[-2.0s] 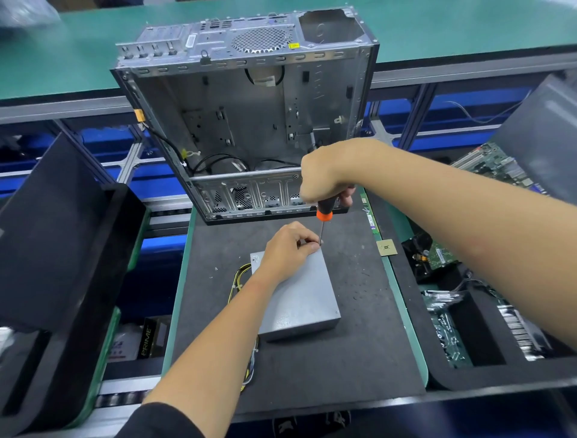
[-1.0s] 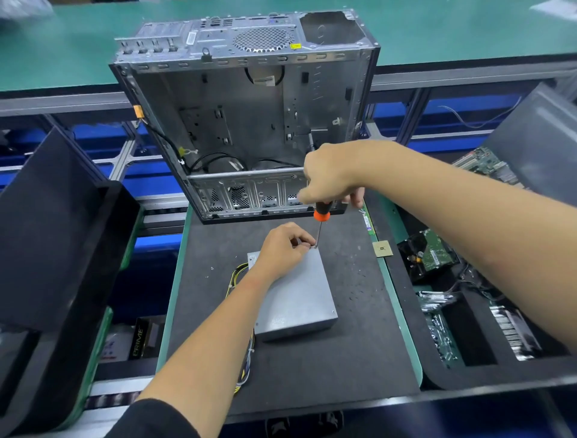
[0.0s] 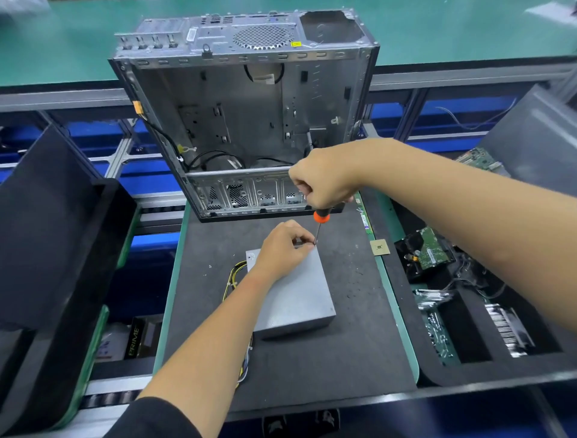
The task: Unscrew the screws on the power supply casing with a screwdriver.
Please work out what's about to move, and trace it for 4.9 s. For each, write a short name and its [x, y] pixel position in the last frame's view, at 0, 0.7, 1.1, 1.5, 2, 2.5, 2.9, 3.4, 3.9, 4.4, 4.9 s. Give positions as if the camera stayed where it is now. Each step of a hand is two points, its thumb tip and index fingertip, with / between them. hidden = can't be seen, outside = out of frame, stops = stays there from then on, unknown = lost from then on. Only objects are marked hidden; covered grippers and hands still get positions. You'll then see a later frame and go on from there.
orange and black screwdriver: [322, 214] [317, 206] [322, 210] [321, 208] [329, 203] [326, 208] [322, 209] [322, 207] [320, 212] stops
right hand: [317, 192]/[315, 193] [315, 202]/[311, 200] [302, 194]/[313, 194] [323, 206]/[314, 199] [322, 192]/[331, 192] [318, 197]/[326, 197] [317, 196]/[324, 197] [314, 189]/[324, 192] [313, 194]/[323, 197] [314, 201]/[324, 201] [316, 203]/[325, 202]

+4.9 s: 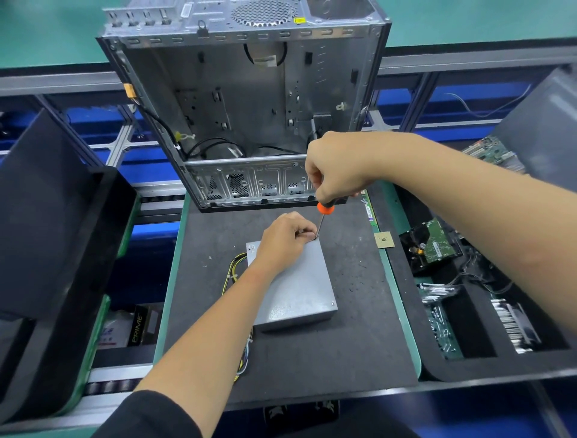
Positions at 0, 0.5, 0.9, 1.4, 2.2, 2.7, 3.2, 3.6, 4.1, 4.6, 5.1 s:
orange and black screwdriver: [325, 207] [325, 207] [315, 210] [326, 205] [317, 201] [325, 200] [322, 203] stops
right hand: [319, 194]/[328, 194] [320, 198]/[325, 194] [304, 187]/[319, 197] [327, 195]/[336, 191] [305, 189]/[311, 175] [304, 160]/[322, 172] [294, 185]/[336, 183] [311, 199]/[310, 184] [317, 192]/[306, 181] [289, 186]/[305, 178] [312, 195]/[309, 181]

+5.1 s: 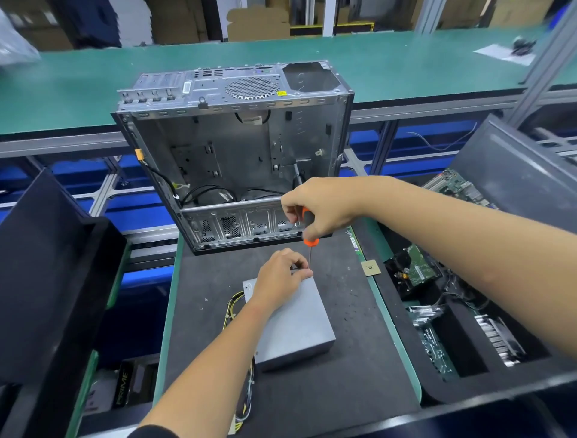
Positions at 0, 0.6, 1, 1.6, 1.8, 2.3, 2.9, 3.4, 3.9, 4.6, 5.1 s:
right hand: [303, 233]/[299, 220] [291, 208]/[311, 215] [284, 224]/[304, 216] [299, 208]/[315, 211] [311, 223]/[305, 215] [317, 224]/[306, 217] [293, 223]/[313, 216] [288, 211]/[317, 216] [299, 213]/[316, 212] [313, 229]/[308, 215] [298, 228]/[313, 215]

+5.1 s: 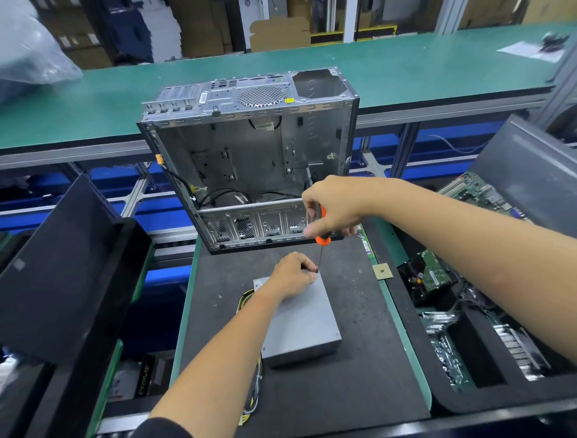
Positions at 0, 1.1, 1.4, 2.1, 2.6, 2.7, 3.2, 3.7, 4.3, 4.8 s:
right hand: [303, 228]/[318, 216] [325, 230]/[320, 217] [310, 211]/[328, 213] [324, 221]/[313, 215] [320, 229]/[311, 215] [303, 215]/[319, 211] [305, 208]/[324, 211] [319, 217]/[317, 212] [315, 220]/[321, 215] [324, 212]/[331, 209]

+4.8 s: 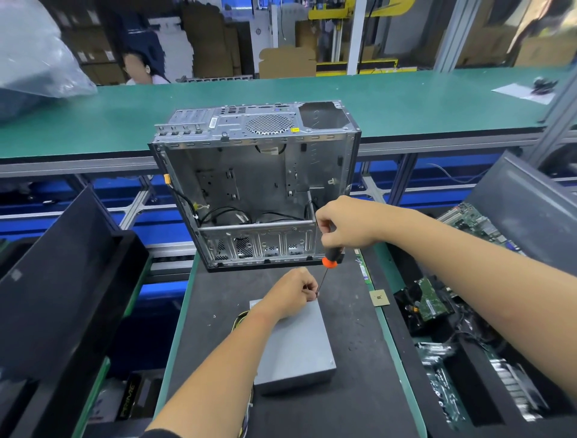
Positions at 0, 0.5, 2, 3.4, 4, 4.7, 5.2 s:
orange and black screwdriver: [331, 259] [273, 271] [242, 278] [253, 341] [253, 344] [248, 350] [257, 354]
left hand: [304, 291]/[308, 297] [224, 273]/[226, 271] [221, 295]/[224, 282] [240, 371]/[253, 372] [253, 373]/[256, 375] [251, 369]/[254, 374] [249, 376]/[255, 374]
right hand: [323, 238]/[331, 235] [280, 277]/[292, 273] [241, 282]/[254, 278] [243, 322]/[259, 318] [243, 327]/[257, 324] [237, 333]/[253, 325] [248, 332]/[272, 328]

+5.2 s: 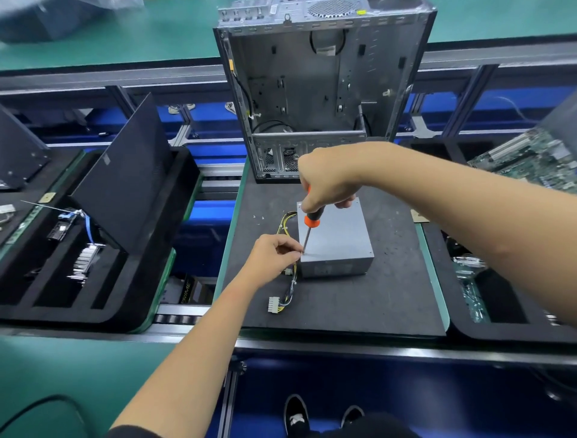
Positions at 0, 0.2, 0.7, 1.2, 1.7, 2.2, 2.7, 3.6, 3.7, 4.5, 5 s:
orange and black screwdriver: [313, 219] [308, 223] [305, 222] [303, 221] [307, 223] [305, 216] [311, 206] [305, 213] stops
right hand: [305, 202]/[327, 197] [308, 214]/[320, 208] [303, 214]/[313, 203] [312, 210]/[307, 211] [303, 216]/[309, 211] [293, 193]/[293, 193] [296, 182]/[311, 186] [294, 191]/[307, 194] [295, 192]/[307, 195] [297, 189]/[306, 194] [293, 189]/[305, 190]

